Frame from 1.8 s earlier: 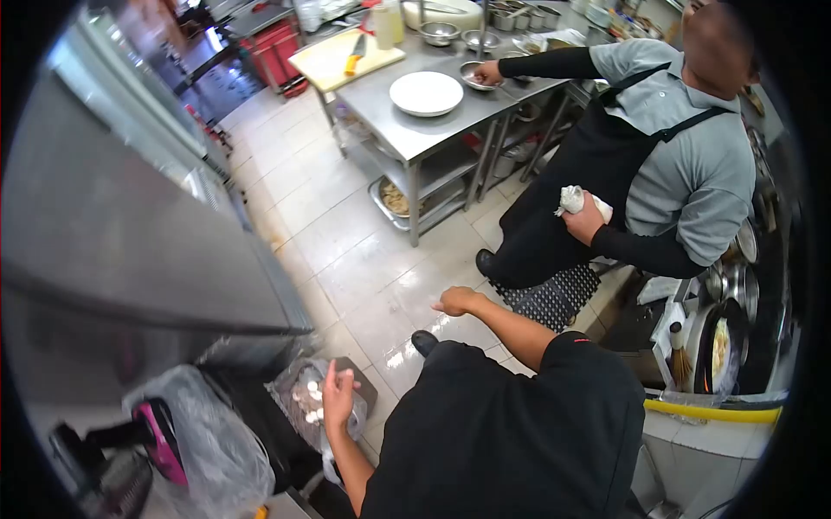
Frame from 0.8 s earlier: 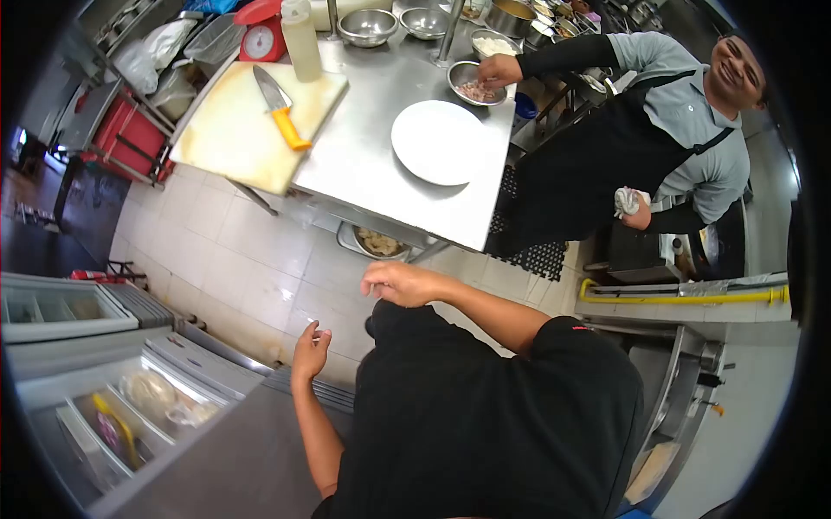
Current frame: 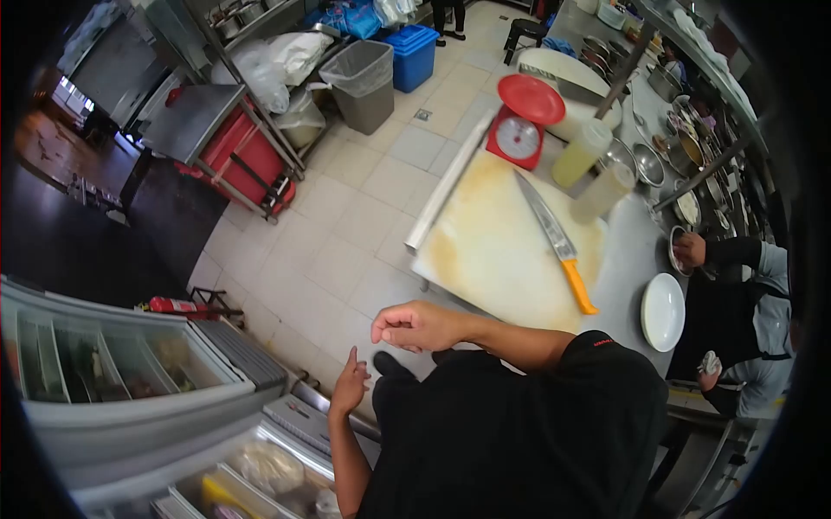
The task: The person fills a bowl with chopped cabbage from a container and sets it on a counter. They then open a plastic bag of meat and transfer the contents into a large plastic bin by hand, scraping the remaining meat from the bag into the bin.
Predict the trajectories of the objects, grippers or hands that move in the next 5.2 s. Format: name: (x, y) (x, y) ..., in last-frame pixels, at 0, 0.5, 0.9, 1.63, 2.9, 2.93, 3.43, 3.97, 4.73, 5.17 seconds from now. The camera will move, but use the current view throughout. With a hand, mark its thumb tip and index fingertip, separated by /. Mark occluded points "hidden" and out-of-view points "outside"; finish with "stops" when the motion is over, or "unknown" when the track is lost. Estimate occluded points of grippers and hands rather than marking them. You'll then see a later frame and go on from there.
small steel mixing bowl: (648, 165) (648, 165) (648, 165) (648, 165) (648, 165) (648, 165) (644, 118) (635, 72) (481, 17) (461, 38)
left hand: (364, 367)/(351, 350) (281, 263)/(271, 237) (294, 194)/(289, 170) (365, 91)/(374, 93) unknown
right hand: (387, 337)/(384, 345) (289, 204)/(296, 225) (303, 159)/(298, 160) (384, 55)/(384, 56) unknown

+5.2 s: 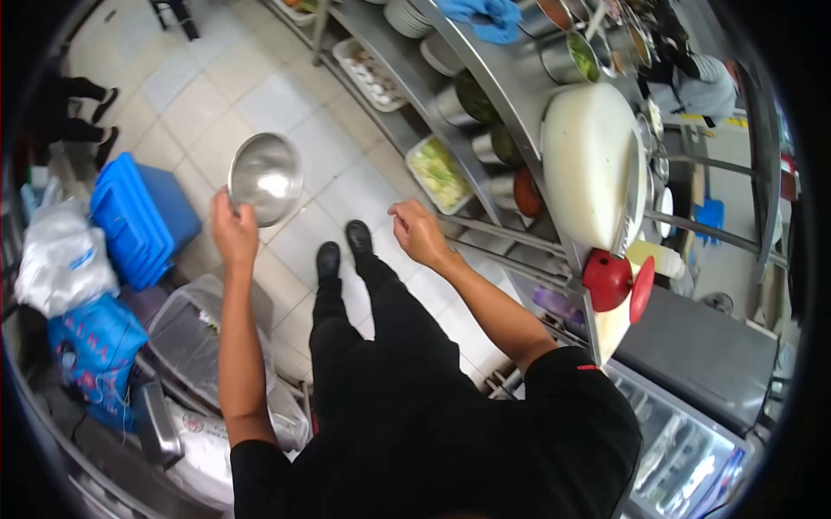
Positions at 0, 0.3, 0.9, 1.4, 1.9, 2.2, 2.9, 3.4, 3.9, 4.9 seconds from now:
small steel mixing bowl: (265, 179) (300, 201) (408, 193) (451, 160) (451, 155) (447, 152) (425, 142) (425, 132) (423, 128) (384, 152)
handful of chopped cabbage: hidden hidden hidden (505, 152) (510, 152) (440, 154) (419, 144) (419, 136) hidden hidden
handful of chopped green vegetables: hidden hidden hidden hidden hidden hidden hidden (485, 96) (418, 131) (380, 154)
left hand: (240, 203)/(233, 189) (285, 225)/(282, 222) (391, 202)/(387, 203) (437, 168)/(432, 168) (436, 163)/(431, 162) (430, 162)/(425, 162) (408, 153)/(404, 153) (409, 144)/(404, 145) (405, 141)/(402, 141) (365, 165)/(363, 165)
right hand: (399, 221)/(395, 215) (483, 163)/(484, 159) (492, 142)/(494, 132) (502, 150)/(506, 143) (517, 153)/(519, 148) (453, 152)/(453, 147) (465, 92)/(467, 84) (478, 101)/(479, 93) (434, 128)/(426, 118) (425, 79)/(417, 87)

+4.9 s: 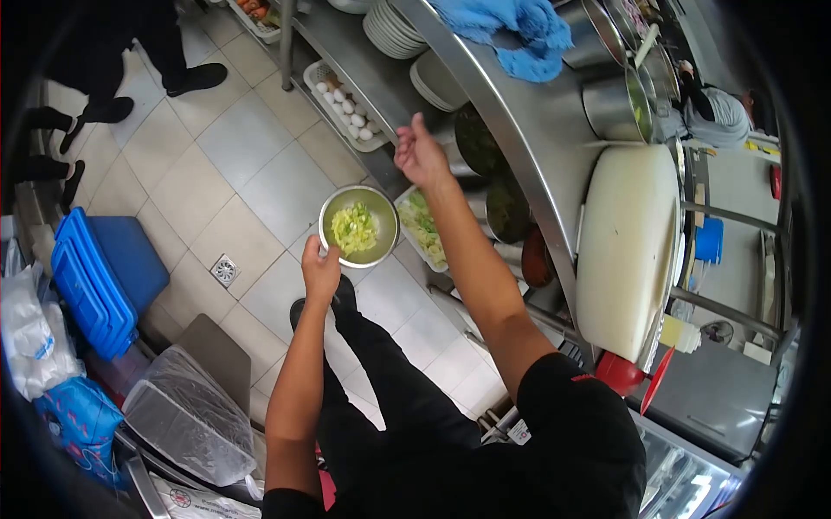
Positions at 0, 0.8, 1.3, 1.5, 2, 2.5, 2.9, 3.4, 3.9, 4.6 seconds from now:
small steel mixing bowl: (358, 226) (298, 301) (289, 301) (285, 300) (285, 283) (284, 279) (284, 280) (280, 288) (259, 294) outside
white squarish dish: (443, 80) (443, 80) (443, 80) (443, 80) (443, 80) (443, 80) (455, 72) (456, 63) (411, 125) (529, 512)
handful of chopped green vegetables: (353, 228) (296, 303) (288, 301) (284, 302) (284, 283) (283, 279) (283, 280) (279, 287) (259, 291) outside
left hand: (334, 245)/(331, 246) (289, 327)/(285, 330) (286, 326)/(283, 330) (281, 325)/(277, 332) (280, 312)/(276, 320) (278, 309)/(274, 315) (278, 309)/(274, 316) (274, 316)/(270, 322) (238, 318)/(234, 326) outside
right hand: (414, 122)/(403, 133) (424, 83)/(417, 80) (427, 91)/(428, 92) (440, 83)/(442, 81) (468, 96)/(475, 98) (483, 96)/(487, 90) (482, 88)/(487, 87) (483, 83)/(490, 85) (450, 145)/(455, 149) (575, 478)/(584, 466)

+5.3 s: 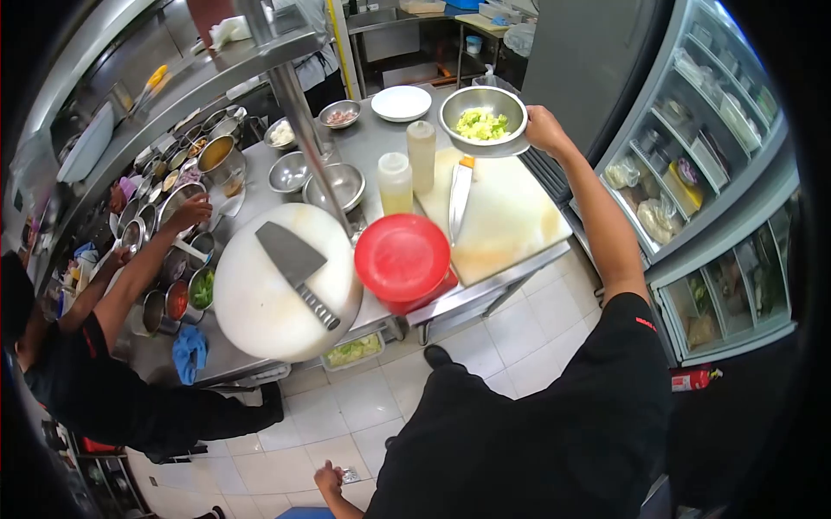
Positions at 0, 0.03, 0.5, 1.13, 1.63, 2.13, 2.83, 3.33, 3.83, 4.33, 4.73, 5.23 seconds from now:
small steel mixing bowl: (483, 117) (484, 111) (425, 103) (370, 144) stops
white squarish dish: (488, 140) (489, 133) (430, 115) (376, 158) stops
handful of chopped green vegetables: (482, 125) (483, 118) (425, 107) (369, 146) stops
left hand: (327, 460)/(335, 468) (334, 461)/(342, 469) (366, 460)/(372, 465) (385, 463)/(391, 468) (361, 470)/(373, 474) outside outside outside outside outside outside outside
right hand: (520, 123)/(512, 122) (519, 117)/(512, 116) (451, 111)/(451, 111) (400, 142)/(405, 146) (440, 84)/(431, 83) (294, 492)/(285, 488) outside outside outside outside outside outside

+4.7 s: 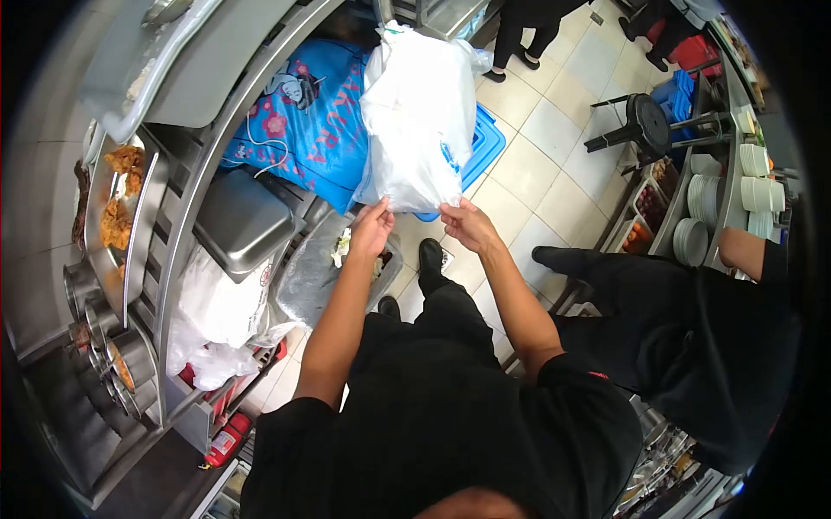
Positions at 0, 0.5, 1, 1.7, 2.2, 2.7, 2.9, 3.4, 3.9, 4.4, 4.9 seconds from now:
clear plastic bag with blue print: (415, 162) (404, 166) (391, 174) (350, 297) (349, 421) (392, 408) (374, 427) (330, 467) outside outside outside
left hand: (384, 199)/(382, 199) (374, 201)/(399, 209) (359, 215)/(362, 216) (324, 328)/(326, 325) (328, 446)/(327, 431) outside outside outside outside outside outside
right hand: (444, 203)/(444, 201) (418, 198)/(409, 198) (409, 211)/(408, 210) (392, 320)/(395, 323) (363, 384)/(353, 376) (415, 394)/(410, 407) (405, 411)/(405, 405) (364, 493)/(362, 489) outside outside outside

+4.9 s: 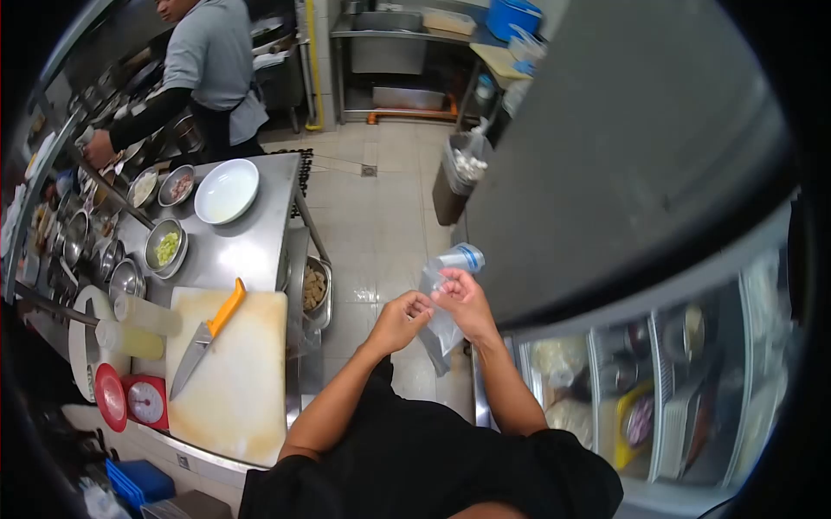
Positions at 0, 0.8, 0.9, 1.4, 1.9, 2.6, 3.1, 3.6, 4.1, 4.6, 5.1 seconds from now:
clear plastic bag with blue print: (445, 301) (379, 107) (377, 98) (368, 61) (358, 38) (337, 71) (330, 82) (333, 70) stops
left hand: (432, 313)/(427, 306) (365, 109)/(361, 108) (367, 95)/(362, 95) (354, 64)/(356, 63) (335, 36)/(333, 34) (314, 75)/(321, 80) (336, 65)/(322, 75) (325, 91)/(331, 99) (340, 89)/(328, 87) (314, 89)/(315, 87) (336, 85)/(333, 90)
right hand: (436, 298)/(442, 275) (383, 97)/(380, 102) (380, 87)/(380, 90) (387, 52)/(384, 53) (390, 39)/(388, 40) (349, 62)/(341, 65) (324, 69)/(321, 73) (330, 49)/(324, 53) (336, 51)/(331, 56) (352, 56)/(347, 60) (336, 44)/(331, 51)

